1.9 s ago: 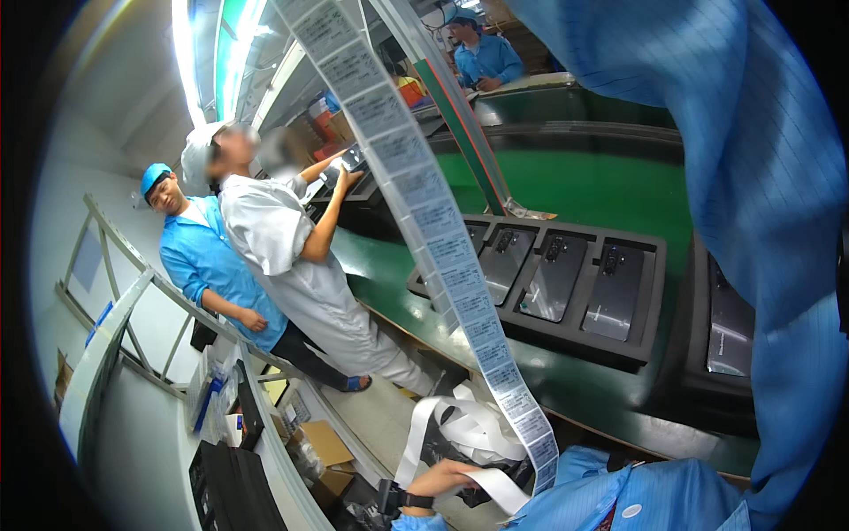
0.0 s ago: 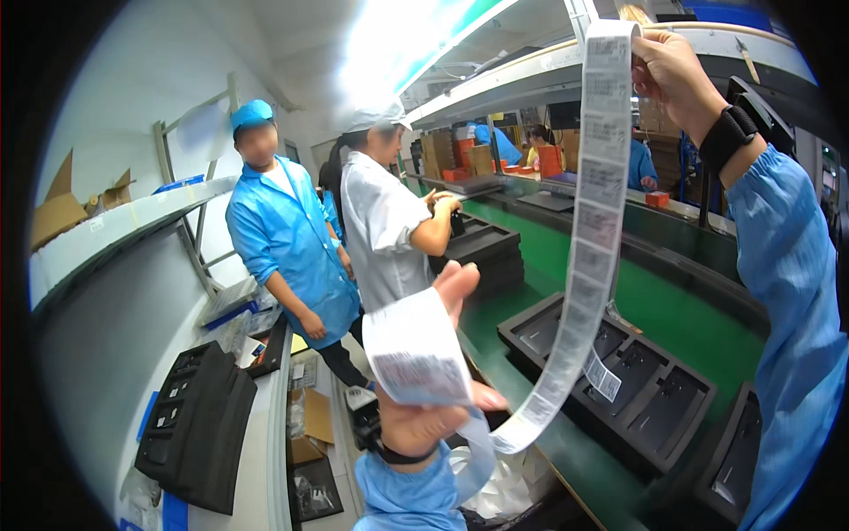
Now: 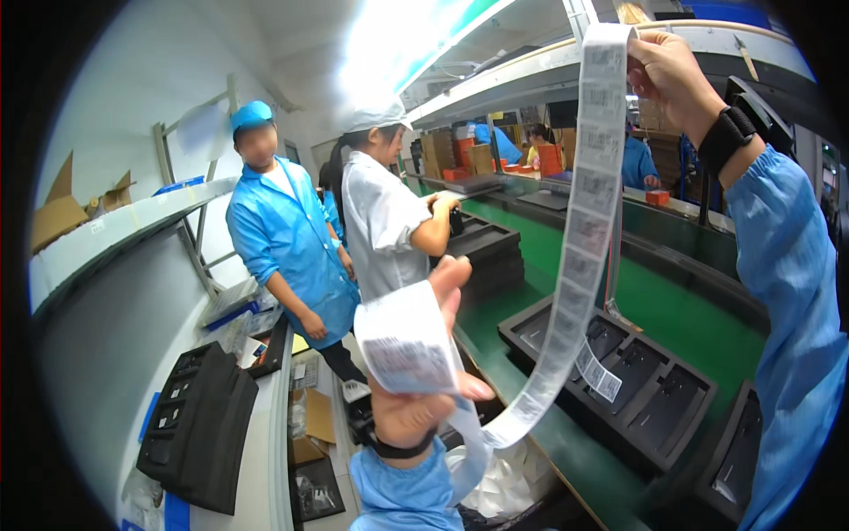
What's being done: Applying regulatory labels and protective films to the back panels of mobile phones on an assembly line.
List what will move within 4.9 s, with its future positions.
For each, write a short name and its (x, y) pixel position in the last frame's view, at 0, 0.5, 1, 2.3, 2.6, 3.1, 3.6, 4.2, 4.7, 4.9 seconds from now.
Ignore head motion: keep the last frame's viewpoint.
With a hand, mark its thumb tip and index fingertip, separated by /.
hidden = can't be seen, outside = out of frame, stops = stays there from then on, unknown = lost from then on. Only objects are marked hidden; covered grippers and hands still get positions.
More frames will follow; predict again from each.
long white label backing strip: (554, 365) (529, 335) (741, 416) (717, 444) (719, 443) (709, 380) (727, 440) (717, 480) (720, 461) (748, 408)
printed regulatory label: hidden hidden hidden (695, 488) (700, 483) (786, 436) (783, 443) (788, 428) stops
clear protective film: hidden hidden (734, 462) (734, 462) (734, 462) (734, 462) (734, 462) (731, 475) (717, 495) (740, 449)
left hand: (460, 409)/(422, 279) (443, 202)/(468, 183) (633, 510)/outside (690, 470)/(705, 484) (687, 451)/(710, 462) (702, 340)/(710, 321) (701, 478)/(718, 469) (699, 502)/(711, 504) (694, 487)/(725, 476) (730, 440)/(740, 430)
right hand: (622, 43)/(618, 52) (592, 113)/(581, 119) (759, 100)/(761, 100) (700, 489)/(705, 471) (705, 492)/(708, 474) (784, 449)/(797, 426) (788, 442)/(793, 433) (796, 432)/(794, 428) (791, 426)/(783, 434) (797, 421)/(788, 431)

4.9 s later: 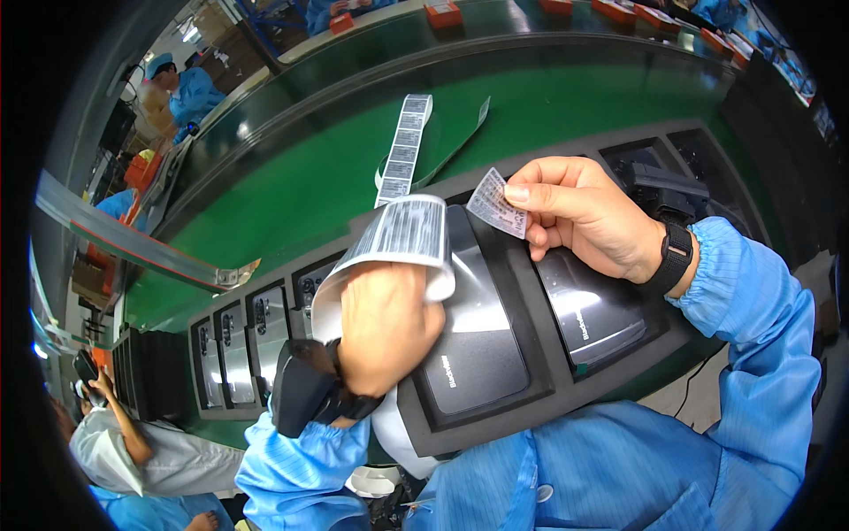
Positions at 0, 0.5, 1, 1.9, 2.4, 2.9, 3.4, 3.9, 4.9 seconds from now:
long white label backing strip: (398, 236) (353, 170) (352, 171) (353, 174) (338, 175) (266, 367) (333, 409) (355, 385) (471, 289)
printed regulatory label: (497, 203) (454, 335) (456, 338) (456, 338) (449, 333) (426, 367) stops
printed regulatory label: hidden hidden hidden hidden hidden hidden (374, 471) (431, 500) (655, 229)
clear protective film: (458, 265) (442, 235) (437, 238) (431, 241) (422, 261) (445, 442) hidden hidden hidden
clear protective film: (593, 315) (593, 315) (593, 315) (593, 315) (593, 315) (593, 315) (593, 315) (576, 309) (541, 297)
left hand: (418, 293)/(416, 272) (380, 229)/(379, 202) (381, 233)/(377, 207) (379, 234)/(377, 209) (372, 217)/(366, 206) (340, 428)/(365, 371) (346, 422)/(401, 372) (293, 364)/(369, 320) (519, 390)/(519, 358)
right hand: (511, 186)/(509, 206) (456, 322)/(471, 305) (457, 324)/(472, 307) (455, 330)/(470, 309) (446, 300)/(386, 219) (388, 429)/(335, 383) (426, 448)/(415, 438) (508, 470)/(484, 480) (649, 220)/(655, 194)

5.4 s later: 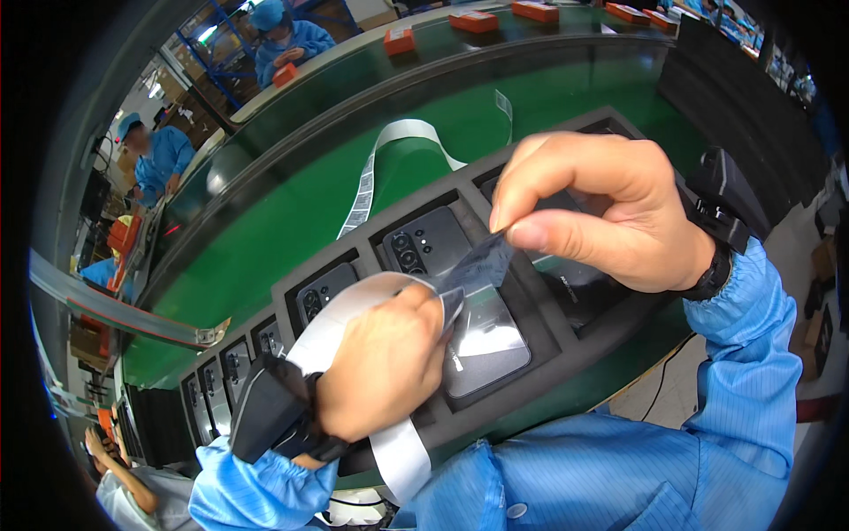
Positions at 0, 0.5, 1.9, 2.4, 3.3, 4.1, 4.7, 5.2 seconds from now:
long white label backing strip: (378, 288) (337, 210) (348, 206) (310, 207) (325, 316) (353, 284) (481, 300) (488, 304)
printed regulatory label: (480, 265) (459, 314) (468, 316) (486, 316) hidden hidden hidden hidden
printed regulatory label: hidden hidden hidden hidden (360, 352) (395, 320) (571, 224) (614, 197)
clear protective film: (480, 339) (425, 239) (435, 241) (427, 261) hidden hidden hidden hidden
clear protective film: (577, 285) (577, 285) (577, 285) (577, 285) (577, 285) (549, 292) (528, 297) (533, 291)
left hand: (437, 343)/(434, 331) (379, 219)/(382, 221) (391, 212)/(392, 216) (352, 225)/(356, 213) (341, 330)/(392, 298) (345, 286)/(407, 253) (509, 353)/(508, 320) (520, 359)/(515, 347)
right hand: (516, 252)/(503, 235) (461, 305)/(474, 295) (476, 316)/(475, 292) (465, 316)/(390, 229) (407, 369)/(379, 365) (449, 344)/(423, 328) (600, 229)/(606, 185) (632, 176)/(630, 160)

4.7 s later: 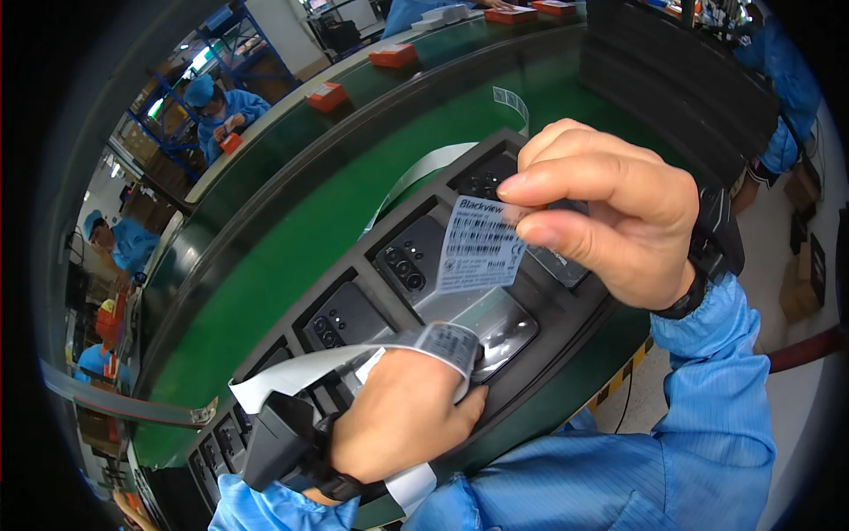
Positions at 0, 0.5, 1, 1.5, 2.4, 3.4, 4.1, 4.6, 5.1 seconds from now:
long white label backing strip: (431, 342) (443, 343) (472, 304) (461, 306) (395, 187) (415, 169) (400, 180) (373, 191) (391, 216)
printed regulatory label: (480, 244) (536, 202) (509, 203) (494, 233) (533, 281) (538, 256) (515, 267) (518, 262) (511, 267)
clear protective film: (488, 325) (492, 321) (521, 311) (512, 329) (460, 242) (461, 239) (456, 243) (452, 231) (462, 373)
left hand: (475, 392)/(466, 357) (491, 395)/(483, 383) (510, 357)/(497, 338) (521, 368)/(514, 346) (434, 193)/(429, 200) (450, 175)/(443, 182) (434, 186)/(429, 190) (417, 179)/(419, 191) (456, 226)/(470, 181)
right hand: (523, 240)/(511, 184) (555, 162)/(549, 142) (528, 172)/(515, 176) (517, 197)/(507, 201) (540, 245)/(547, 237) (544, 220)/(547, 215) (537, 250)/(531, 225) (510, 244)/(447, 155) (493, 194)/(455, 145)

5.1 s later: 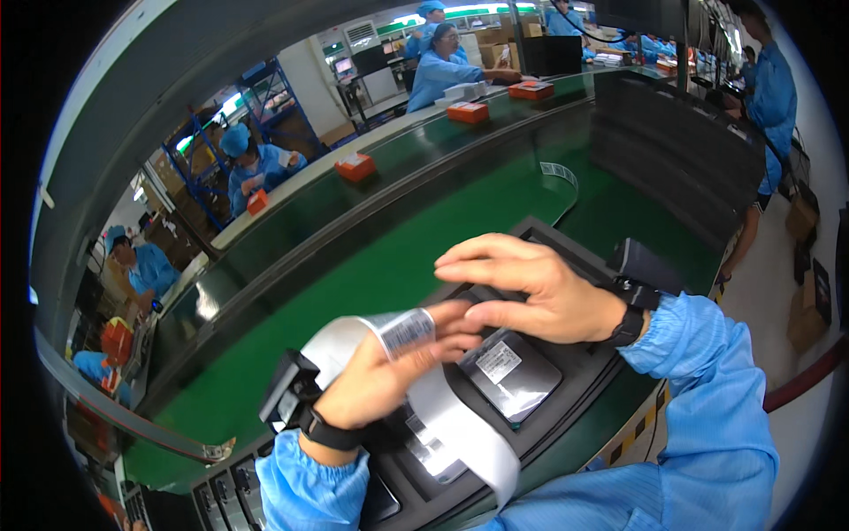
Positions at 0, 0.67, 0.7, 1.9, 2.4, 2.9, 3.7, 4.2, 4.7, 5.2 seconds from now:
long white label backing strip: (398, 332) (384, 343) (380, 344) (544, 280) (556, 299) (488, 199) (492, 207) stops
printed regulatory label: (405, 332) (421, 365) (419, 367) (577, 215) (583, 214) (591, 270) (575, 286) stops
clear protective film: hidden hidden hidden (600, 297) (592, 287) (546, 254) (536, 248) stops
left hand: (446, 345)/(462, 305) (401, 323)/(450, 312) (396, 324)/(446, 312) (590, 349)/(569, 331) (583, 347)/(578, 332) (502, 262)/(500, 249) (495, 250)/(490, 244) stops
right hand: (474, 324)/(449, 284) (451, 350)/(430, 339) (451, 351)/(430, 341) (598, 210)/(591, 203) (599, 208)/(587, 208) (595, 255)/(588, 253) (573, 276)/(577, 276) stops

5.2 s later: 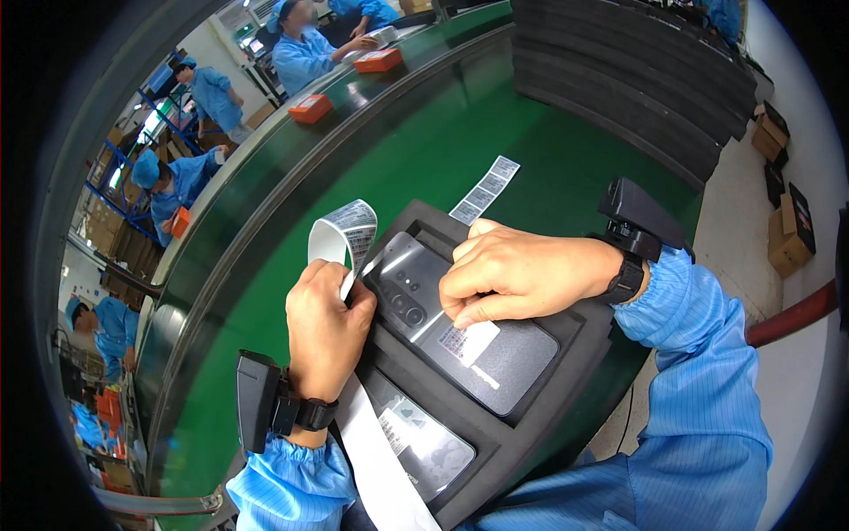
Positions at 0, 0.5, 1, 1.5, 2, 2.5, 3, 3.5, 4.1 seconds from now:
long white label backing strip: (345, 228) (315, 239) (298, 256) hidden hidden outside outside outside hidden
clear protective film: (406, 280) (402, 276) (407, 297) (417, 473) hidden hidden hidden hidden hidden
left hand: (356, 293)/(350, 288) (348, 282)/(338, 271) (363, 297)/(359, 292) unknown
right hand: (461, 326)/(475, 318) (467, 351)/(462, 313) (472, 292)/(399, 246) (364, 457)/(358, 434) outside/(244, 527) outside/(308, 524) outside/(311, 521) outside/(258, 510) unknown

